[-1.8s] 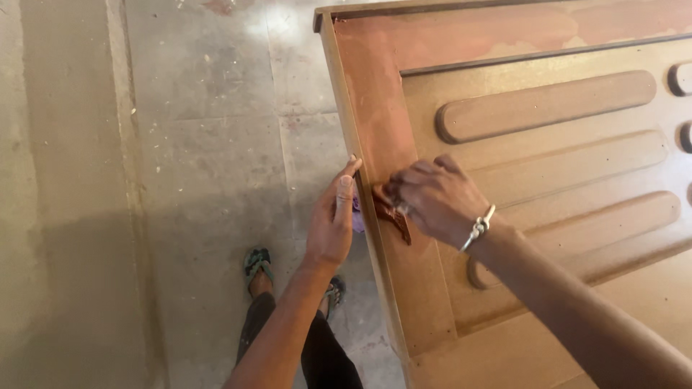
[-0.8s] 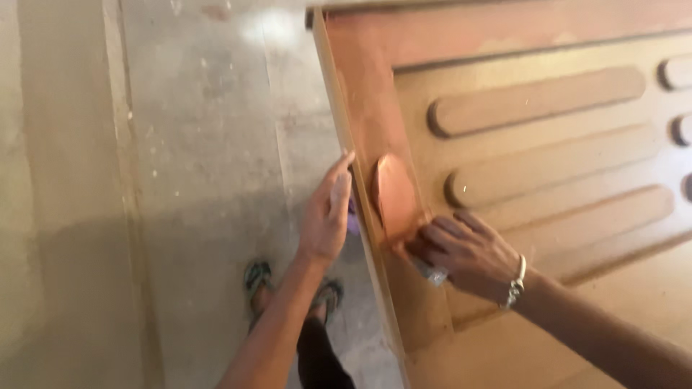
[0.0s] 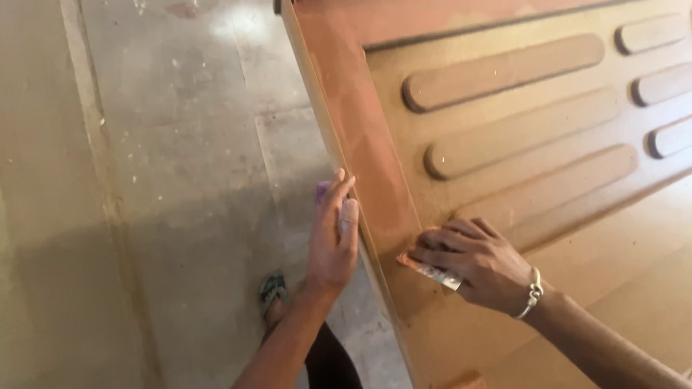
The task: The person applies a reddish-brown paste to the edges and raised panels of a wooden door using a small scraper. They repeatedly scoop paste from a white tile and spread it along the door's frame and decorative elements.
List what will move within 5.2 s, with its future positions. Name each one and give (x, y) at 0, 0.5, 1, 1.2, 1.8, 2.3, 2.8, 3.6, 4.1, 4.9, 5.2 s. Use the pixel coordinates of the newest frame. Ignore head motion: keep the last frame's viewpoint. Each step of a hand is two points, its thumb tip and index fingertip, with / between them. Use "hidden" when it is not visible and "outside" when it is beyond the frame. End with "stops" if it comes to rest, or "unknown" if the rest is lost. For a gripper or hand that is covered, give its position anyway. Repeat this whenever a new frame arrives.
small flat metal scraper: (428, 266) (440, 314) (411, 302) (424, 352) (417, 330) (415, 349) (403, 302) (414, 322) (409, 273) (399, 295) (417, 373)
left hand: (352, 204)/(348, 179) (358, 222)/(342, 188) (357, 221)/(343, 188) (358, 224)/(344, 190) (355, 217)/(340, 183) (352, 217)/(337, 183) (352, 216)/(338, 181) (349, 217)/(336, 182) (353, 217)/(338, 182) (352, 214)/(336, 179) (355, 211)/(341, 177)
right hand: (440, 278)/(413, 256) (450, 313)/(420, 294) (424, 308)/(407, 296) (431, 345)/(402, 332) (426, 334)/(409, 318) (418, 346)/(404, 337) (422, 327)/(392, 319) (436, 342)/(409, 323) (425, 279)/(410, 262) (407, 298)/(394, 286) (435, 377)/(415, 359)

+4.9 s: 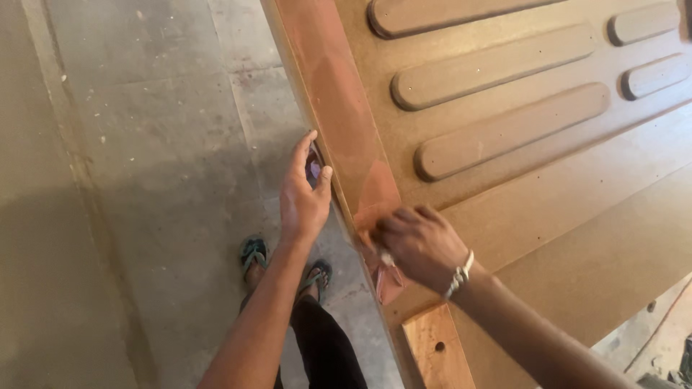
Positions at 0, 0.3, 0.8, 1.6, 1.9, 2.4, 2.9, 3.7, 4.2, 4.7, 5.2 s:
small flat metal scraper: (378, 249) (398, 323) (476, 288) (508, 261) (463, 283) (466, 255) (399, 308) (373, 314) (378, 288) (413, 311) (434, 293)
left hand: (329, 170)/(312, 134) (331, 168)/(317, 133) (380, 257)/(378, 226) (450, 276)/(448, 257) (418, 254)/(410, 246) (372, 222)/(377, 224) (373, 245)/(419, 245) (379, 208)/(396, 217) (455, 207)/(485, 218) (452, 207)/(481, 220) (451, 228)/(477, 244)
right hand: (386, 251)/(373, 240) (416, 325)/(396, 310) (480, 295)/(468, 268) (512, 276)/(509, 255) (470, 309)/(466, 272) (459, 283)/(478, 251) (404, 320)/(409, 306) (354, 332)/(385, 318) (366, 295)/(389, 295) (393, 315)/(420, 314) (421, 297)/(444, 295)

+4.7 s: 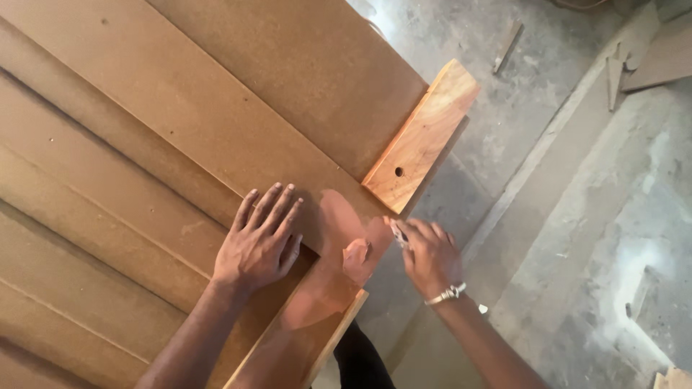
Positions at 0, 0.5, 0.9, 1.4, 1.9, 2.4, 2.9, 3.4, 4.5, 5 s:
small flat metal scraper: (397, 231) (383, 226) (394, 252) (417, 220) (452, 183) (448, 173) (457, 181) (474, 167) (492, 99) (475, 85)
left hand: (297, 237)/(297, 200) (320, 231)/(325, 196) (316, 183)/(315, 152) (317, 174)/(312, 140) (329, 175)/(325, 141) (330, 173)/(331, 138) (332, 167)/(330, 131) (333, 170)/(330, 132) (324, 164)/(320, 125) (321, 165)/(316, 127)
right hand: (407, 252)/(398, 225) (391, 242)/(380, 215) (407, 262)/(381, 248) (425, 226)/(402, 214) (472, 187)/(448, 169) (460, 179)/(440, 156) (470, 186)/(451, 171) (485, 164)/(463, 158) (502, 104)/(483, 85) (482, 92)/(469, 83)

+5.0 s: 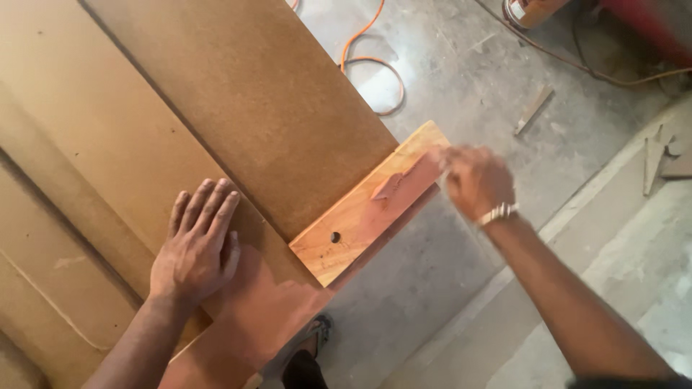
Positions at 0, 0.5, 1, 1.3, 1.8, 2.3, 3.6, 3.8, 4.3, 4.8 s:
small flat metal scraper: (443, 164) (388, 222) (381, 186) (397, 215) (426, 160) (332, 250) (168, 131) (182, 121) (190, 154) (29, 73)
left hand: (231, 233)/(231, 190) (232, 232)/(230, 189) (234, 232)/(234, 191) (233, 231)/(233, 190) (235, 230)/(231, 188) (235, 228)/(230, 186) (110, 205)/(70, 152) (108, 194)/(67, 144) (70, 161)/(29, 121) (51, 150)/outside
right hand: (449, 173)/(437, 160) (383, 221)/(383, 213) (386, 191)/(384, 182) (413, 229)/(398, 207) (422, 167)/(415, 157) (344, 264)/(330, 236) (208, 133)/(154, 126) (200, 118)/(170, 104) (204, 142)/(172, 148) (34, 71)/outside

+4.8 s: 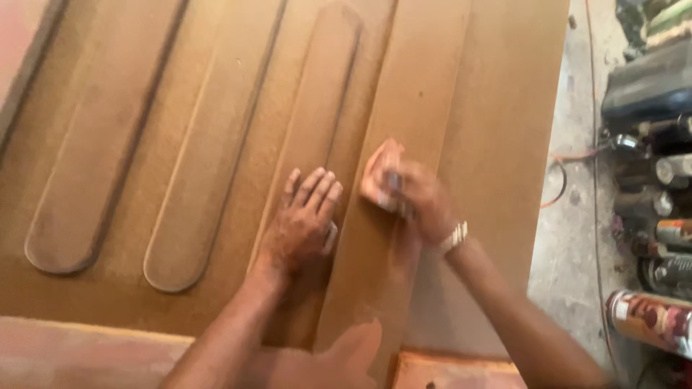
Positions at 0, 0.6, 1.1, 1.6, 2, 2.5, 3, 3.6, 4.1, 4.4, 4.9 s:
small flat metal scraper: (385, 190) (351, 220) (409, 223) (404, 181) (414, 212) (390, 175) (382, 142) (429, 81) (390, 138) (405, 57) (379, 120)
left hand: (327, 224)/(333, 187) (317, 223)/(325, 186) (316, 221)/(324, 183) (318, 223)/(325, 184) (341, 230)/(342, 197) (332, 258)/(320, 223) (349, 293)/(337, 261) (353, 194)/(334, 168) (318, 143)/(297, 120) (328, 177)/(306, 150) (322, 201)/(299, 175)
right hand: (386, 189)/(376, 174) (366, 224)/(342, 211) (429, 237)/(404, 220) (419, 191)/(399, 174) (422, 215)/(406, 202) (408, 178)/(379, 167) (387, 148)/(393, 142) (442, 79)/(419, 72) (416, 142)/(387, 128) (415, 65)/(403, 57) (395, 119)/(367, 119)

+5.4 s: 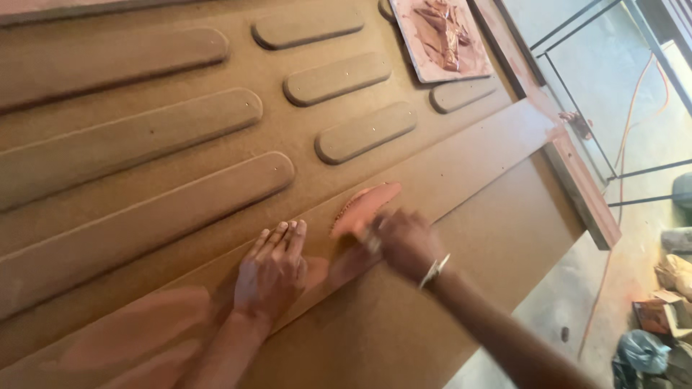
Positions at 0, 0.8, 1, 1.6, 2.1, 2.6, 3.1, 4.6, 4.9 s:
small flat metal scraper: (370, 237) (465, 190) (465, 171) (453, 170) (457, 191) (453, 213) (450, 190) (518, 160) (574, 179)
left hand: (298, 251)/(296, 219) (301, 251)/(298, 217) (284, 267)/(277, 234) (249, 277)/(241, 248) (275, 251)/(262, 223) (400, 147)/(395, 120) (397, 143)/(391, 118) (395, 131)/(388, 110) (482, 151)/(487, 127)
right hand: (385, 237)/(373, 221) (472, 194)/(459, 177) (476, 178)/(464, 159) (461, 176)/(451, 163) (471, 198)/(454, 188) (477, 220)/(454, 200) (467, 193)/(452, 179) (527, 158)/(505, 149) (565, 166)/(547, 157)

